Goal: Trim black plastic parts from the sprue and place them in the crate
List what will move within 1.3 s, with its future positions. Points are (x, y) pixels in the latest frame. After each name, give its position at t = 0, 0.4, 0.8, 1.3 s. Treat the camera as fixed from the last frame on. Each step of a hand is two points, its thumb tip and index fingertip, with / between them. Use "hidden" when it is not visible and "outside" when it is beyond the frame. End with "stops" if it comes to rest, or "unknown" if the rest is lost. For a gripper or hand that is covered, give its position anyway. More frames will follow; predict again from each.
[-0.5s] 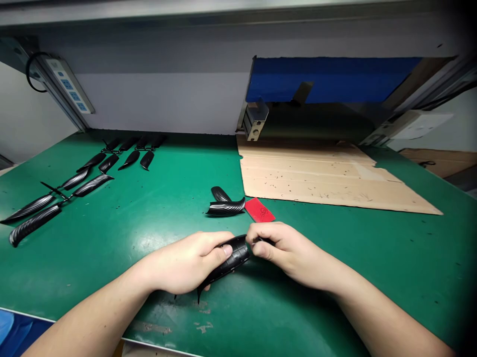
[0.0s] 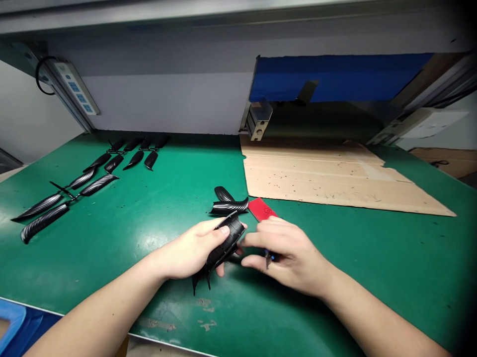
blue utility knife: (271, 257) (267, 255) (311, 222) (311, 231)
curved black plastic part: (233, 257) (236, 255) (238, 242) (237, 245)
right hand: (246, 254)/(244, 248) (247, 248)/(244, 249) (245, 249)/(251, 228) (238, 246)/(253, 240)

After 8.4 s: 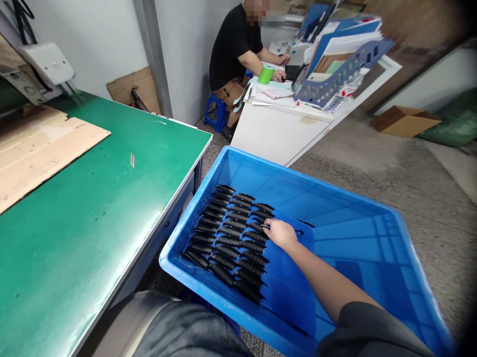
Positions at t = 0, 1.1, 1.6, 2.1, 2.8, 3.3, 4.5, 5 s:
blue utility knife: (297, 232) (287, 256) (216, 283) hidden hidden hidden hidden outside
curved black plastic part: (259, 227) (250, 265) (251, 244) hidden hidden hidden hidden hidden
right hand: (263, 226)/(266, 225) (252, 262)/(258, 260) (249, 249)/(253, 248) unknown

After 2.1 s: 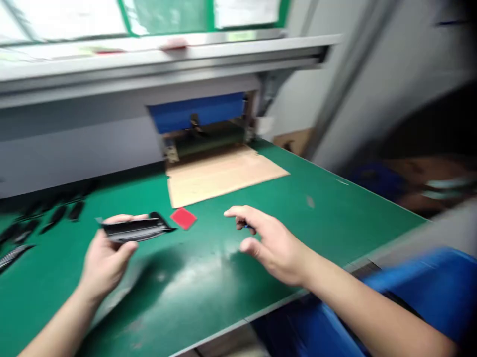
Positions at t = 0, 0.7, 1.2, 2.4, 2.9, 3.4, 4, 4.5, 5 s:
blue utility knife: (248, 227) (168, 199) (173, 207) hidden (194, 206) (155, 223) (172, 208) (176, 209) (167, 218)
curved black plastic part: (136, 229) (112, 232) (115, 237) (117, 239) (105, 236) (125, 254) (97, 250) (96, 255) (94, 250)
curved black plastic part: hidden (140, 217) (140, 217) (140, 217) (149, 220) (130, 239) (114, 236) (115, 241) (111, 238)
left hand: (139, 235)/(133, 219) (114, 240)/(114, 223) (117, 243)/(117, 227) (117, 245)/(113, 230) (98, 226)/(110, 222) (145, 258)/(148, 238) (115, 244)/(121, 225) (120, 250)/(121, 229) (116, 247)/(118, 229)
right hand: (240, 246)/(223, 217) (135, 242)/(150, 221) (134, 241)/(161, 233) (132, 241)/(157, 239) (168, 225)/(166, 225) (141, 228)/(144, 234) (130, 244)/(146, 227) (133, 240)/(159, 236) (126, 243)/(145, 232)

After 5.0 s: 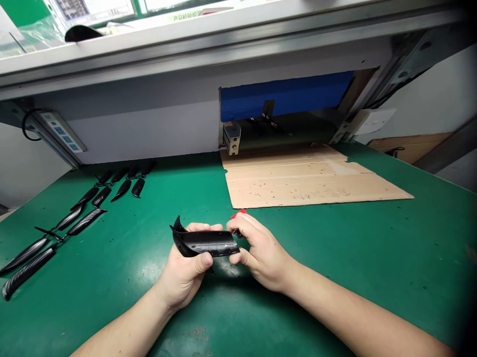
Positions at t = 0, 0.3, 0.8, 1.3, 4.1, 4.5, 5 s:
blue utility knife: (266, 234) (260, 239) (247, 251) (221, 262) (217, 246) (284, 165) (291, 176)
black plastic sprue with parts: (266, 122) (266, 122) (266, 122) (266, 122) (266, 122) (266, 122) (279, 140)
left hand: (212, 255)/(205, 229) (211, 254)/(205, 229) (211, 247)/(206, 222) (177, 230)/(196, 222) (16, 281)/(25, 269) (198, 209)/(203, 204) (199, 212)/(205, 205)
right hand: (232, 260)/(230, 241) (232, 259)/(237, 250) (230, 253)/(231, 241) (209, 262)/(210, 255) (200, 269)/(193, 250) (265, 146)/(267, 154) (268, 165)/(271, 170)

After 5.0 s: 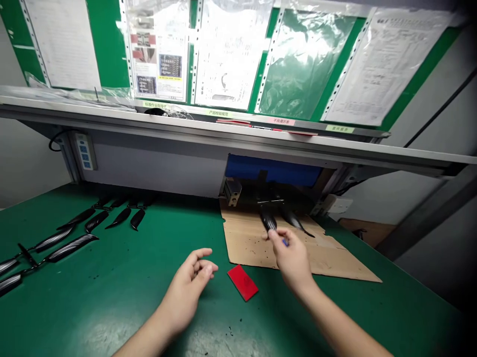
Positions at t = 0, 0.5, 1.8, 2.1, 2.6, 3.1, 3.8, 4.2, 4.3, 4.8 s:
blue utility knife: (285, 241) (300, 288) (287, 282) stops
red rectangular pad: (243, 283) (243, 283) (234, 294) (231, 308) (254, 277) (267, 306) (261, 294) (270, 298) stops
black plastic sprue with parts: (277, 210) (177, 267) (203, 306) (204, 308) (209, 307) (206, 308) outside outside outside outside
left hand: (208, 261)/(210, 252) (182, 247)/(199, 247) (215, 289)/(205, 339) (216, 291)/(208, 334) (218, 289)/(227, 327) (218, 287)/(221, 328) (223, 318)/(223, 281) (244, 341)/(243, 305) (241, 317)/(232, 314) outside
right hand: (267, 226)/(267, 231) (251, 268)/(250, 253) (236, 309)/(223, 289) (234, 314)/(222, 295) (251, 286)/(243, 264) (265, 302)/(242, 298) (245, 306)/(241, 289) (243, 349)/(245, 341) (244, 336)/(245, 332) outside

